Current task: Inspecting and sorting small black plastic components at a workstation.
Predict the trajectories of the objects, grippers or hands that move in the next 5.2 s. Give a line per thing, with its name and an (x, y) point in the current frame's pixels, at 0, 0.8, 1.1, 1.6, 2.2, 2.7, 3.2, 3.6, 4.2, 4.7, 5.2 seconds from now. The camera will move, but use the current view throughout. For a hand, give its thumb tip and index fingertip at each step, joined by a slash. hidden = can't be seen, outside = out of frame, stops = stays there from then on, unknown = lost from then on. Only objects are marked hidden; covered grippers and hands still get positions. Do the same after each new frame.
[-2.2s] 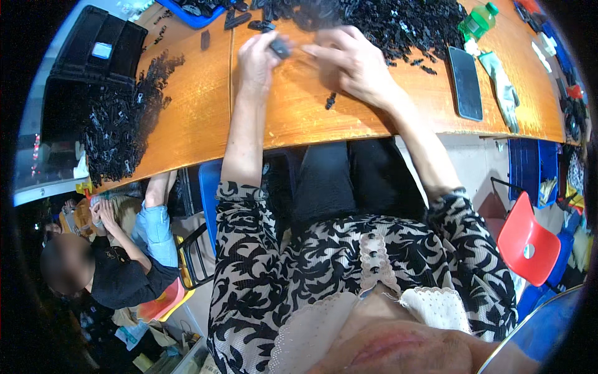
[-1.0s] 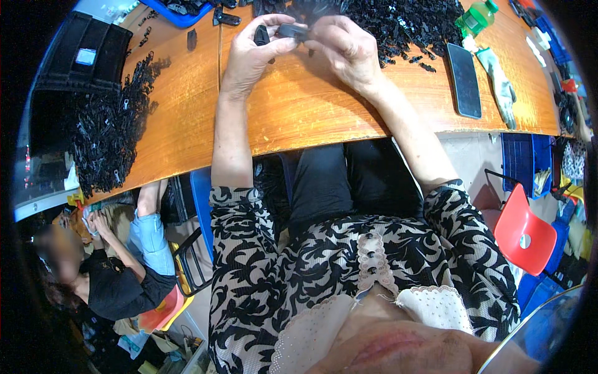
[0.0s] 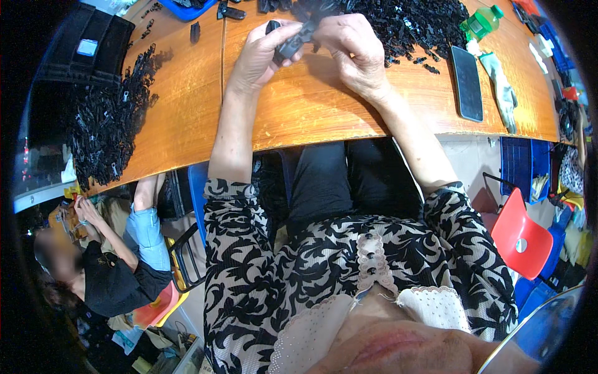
bunch of black plastic shells: (288, 41) (263, 35) (207, 29) (225, 18) (293, 27) (293, 29) (274, 37) (201, 16) (238, 15) (259, 22) (291, 36)
left hand: (294, 24)/(301, 29) (272, 22)/(273, 24) (229, 20)/(217, 15) (237, 11)/(224, 16) (302, 30)/(305, 12) (306, 31)/(307, 13) (285, 28)/(283, 24) (219, 8)/(206, 10) (250, 25)/(240, 18) (247, 9)/(233, 21) (306, 24)/(304, 21)
right hand: (326, 40)/(321, 34) (342, 34)/(326, 22) (323, 52)/(318, 43) (318, 47)/(323, 39) (327, 33)/(331, 29) (331, 40)/(329, 34) (307, 64)/(291, 36) (342, 50)/(347, 44) (330, 46)/(328, 33) (328, 42)/(328, 38) (328, 33)/(337, 28)

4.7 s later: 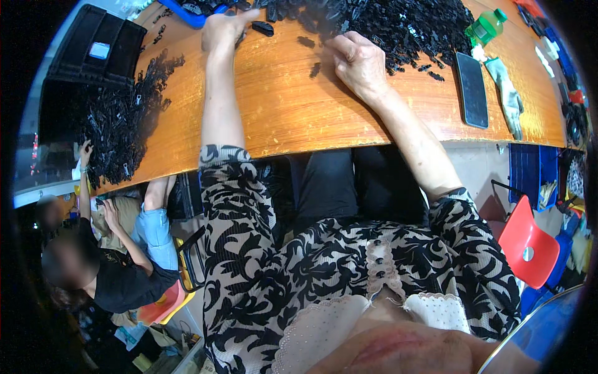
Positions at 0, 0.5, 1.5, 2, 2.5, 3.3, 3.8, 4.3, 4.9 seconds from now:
bunch of black plastic shells: (267, 31) (297, 45) (304, 47) (274, 61) (232, 178) (282, 112) (240, 187) hidden hidden
small black plastic clip: (315, 69) (315, 69) (315, 69) (315, 69) hidden hidden (307, 68) (309, 54) (322, 39)
left hand: (255, 18)/(242, 29) (311, 34)/(310, 30) (318, 36)/(317, 34) (274, 48)/(278, 51) (238, 162)/(243, 160) (297, 97)/(295, 93) (237, 180)/(242, 182) (187, 77)/(183, 81) (276, 30)/(285, 19)
right hand: (333, 50)/(333, 46) (333, 42)/(340, 37) (329, 54)/(330, 43) (337, 50)/(320, 32) (318, 69)/(313, 62) (315, 63)/(318, 57) (314, 70)/(317, 64) (324, 61)/(322, 53) (329, 46)/(330, 40)

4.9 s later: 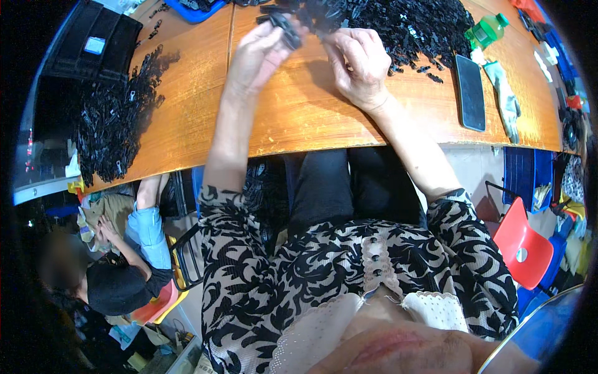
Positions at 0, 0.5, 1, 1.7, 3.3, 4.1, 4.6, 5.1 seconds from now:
bunch of black plastic shells: (285, 30) (309, 47) (301, 69) (245, 27) (306, 46) (298, 19) (279, 37) (303, 44)
left hand: (275, 27)/(285, 16) (300, 39)/(314, 31) (304, 51)/(317, 62) (268, 22)/(261, 18) (311, 37)/(317, 34) (307, 18)/(306, 8) (292, 28)/(293, 20) (308, 39)/(313, 27)
right hand: (329, 45)/(331, 39) (333, 44)/(331, 38) (326, 65)/(318, 58) (337, 67)/(333, 62) (328, 55)/(329, 44) (328, 54)/(334, 50) (323, 57)/(327, 52) (333, 40)/(338, 37)

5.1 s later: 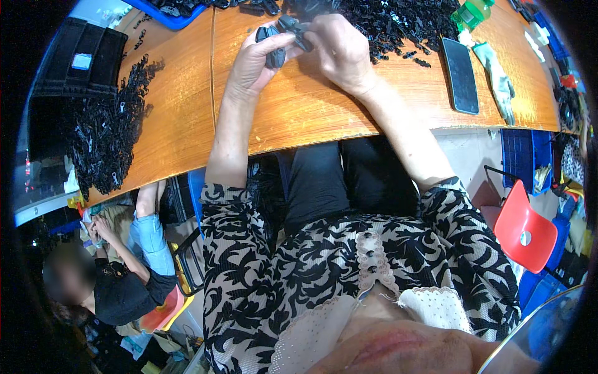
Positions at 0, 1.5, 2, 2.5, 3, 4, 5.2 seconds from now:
bunch of black plastic shells: (281, 40) (245, 12) (291, 63) (324, 117) (330, 142) (320, 173) hidden
small black plastic clip: hidden (331, 73) (344, 64) (348, 106) hidden hidden hidden
left hand: (286, 34)/(291, 22) (256, 0)/(237, 8) (296, 54)/(302, 45) (329, 111)/(332, 92) (325, 118)/(335, 113) (325, 153)/(334, 147) (223, 162)/(210, 145)
right hand: (311, 33)/(315, 30) (344, 61)/(341, 55) (347, 77)/(352, 73) (354, 117)/(358, 113) (370, 139)/(367, 139) (348, 178)/(339, 164) (383, 129)/(380, 120)

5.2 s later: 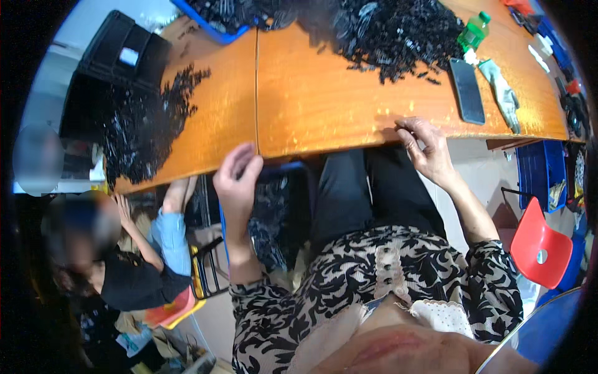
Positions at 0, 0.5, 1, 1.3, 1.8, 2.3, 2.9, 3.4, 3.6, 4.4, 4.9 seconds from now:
bunch of black plastic shells: hidden hidden hidden hidden hidden (313, 87) (326, 66) (342, 108) (349, 117) (356, 120) (355, 156)
left hand: (259, 160)/(248, 145) outside (330, 1)/outside (320, 12)/(312, 2) (293, 40)/(296, 31) (314, 94)/(304, 81) (323, 73)/(315, 60) (332, 109)/(334, 93) (340, 119)/(342, 100) (350, 125)/(353, 109) (350, 131)/(365, 136)
right hand: (400, 136)/(398, 129) (403, 102)/(403, 92) (409, 100)/(408, 92) (394, 97)/(396, 84) (381, 87)/(382, 79) (381, 102)/(376, 93) (370, 107)/(370, 100) (385, 100)/(380, 92) (373, 111)/(377, 105) (374, 139)/(371, 131) (381, 148)/(371, 150)

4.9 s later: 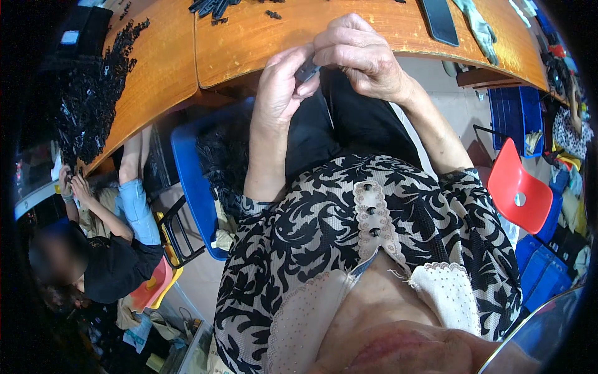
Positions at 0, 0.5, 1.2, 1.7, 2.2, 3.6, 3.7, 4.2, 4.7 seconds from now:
bunch of black plastic shells: (307, 69) (298, 64) (281, 37) (269, 21) (299, 43) (237, 22) (256, 38) (284, 54) (276, 58)
small black plastic clip: (273, 14) (273, 14) (299, 20) (323, 26) (320, 32) hidden hidden hidden hidden
small black plastic clip: hidden hidden hidden hidden hidden (279, 18) (290, 23) (306, 40) hidden
left hand: (300, 45)/(319, 49) (292, 48)/(312, 58) (234, 5)/outside (272, 20)/(269, 6) (303, 46)/(302, 26) (244, 15)/(244, 8) (258, 30)/(260, 17) (288, 52)/(287, 33) (286, 53)/(286, 38)
right hand: (338, 57)/(325, 58) (325, 44)/(311, 40) (298, 31)/(305, 21) (334, 37)/(336, 30) (328, 47)/(332, 38) (286, 27)/(291, 22) (301, 32)/(304, 25) (313, 52)/(317, 43) (312, 67)/(308, 52)

